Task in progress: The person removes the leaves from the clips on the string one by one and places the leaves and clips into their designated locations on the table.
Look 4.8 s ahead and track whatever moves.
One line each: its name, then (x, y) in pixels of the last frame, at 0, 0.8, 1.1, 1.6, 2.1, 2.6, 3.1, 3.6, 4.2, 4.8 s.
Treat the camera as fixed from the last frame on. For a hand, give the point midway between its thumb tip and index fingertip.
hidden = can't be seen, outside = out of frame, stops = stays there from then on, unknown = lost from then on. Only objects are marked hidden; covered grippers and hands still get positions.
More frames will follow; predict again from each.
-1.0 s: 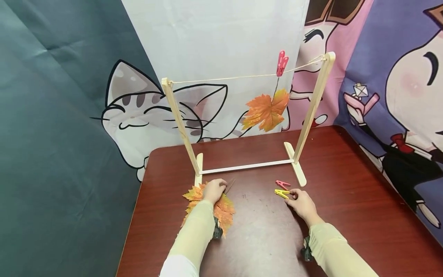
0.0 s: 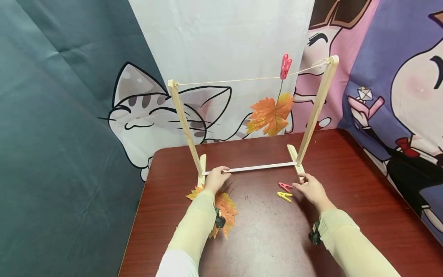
left hand: (230, 172) (229, 157) (228, 154) (228, 145) (228, 142) (228, 136) (226, 130) (227, 125) (227, 122) (227, 115)
right hand: (297, 180) (300, 158) (302, 152) (299, 140) (299, 133) (298, 125) (298, 119) (297, 110) (299, 104) (301, 97)

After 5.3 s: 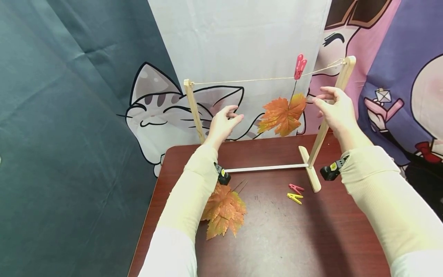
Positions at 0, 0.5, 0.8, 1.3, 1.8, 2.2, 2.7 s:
left hand: (241, 110) (247, 105) (251, 103) (262, 102) (266, 99) (273, 96) (282, 94)
right hand: (318, 92) (315, 85) (314, 80) (312, 76) (308, 70) (306, 66) (300, 60)

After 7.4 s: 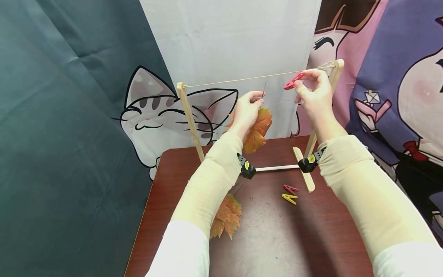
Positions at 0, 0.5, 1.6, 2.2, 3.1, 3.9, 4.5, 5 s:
orange maple leaf: (255, 129) (251, 139) (240, 156) (234, 160) (223, 164) (212, 174) (210, 187) (210, 196)
red clothespin: (294, 82) (293, 92) (291, 115) (290, 127) (290, 143) (294, 156) (296, 162) (294, 170)
left hand: (265, 96) (259, 106) (247, 124) (242, 129) (237, 139) (228, 150) (226, 166) (224, 172)
right hand: (299, 76) (298, 87) (295, 112) (292, 124) (293, 145) (300, 157) (302, 163) (299, 171)

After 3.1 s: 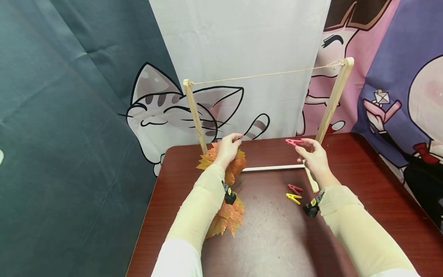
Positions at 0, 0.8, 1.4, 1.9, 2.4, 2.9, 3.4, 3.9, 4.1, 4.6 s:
orange maple leaf: (227, 162) (216, 172) (213, 184) (214, 194) (217, 198) (217, 200) stops
red clothespin: (295, 142) (299, 156) (301, 162) (299, 170) (300, 173) (302, 178) (303, 181) (300, 183) stops
left hand: (241, 138) (233, 148) (230, 164) (228, 170) (227, 175) (226, 178) (226, 182) (227, 183) stops
right hand: (298, 144) (305, 157) (307, 163) (303, 170) (305, 174) (307, 180) (308, 182) (306, 186) stops

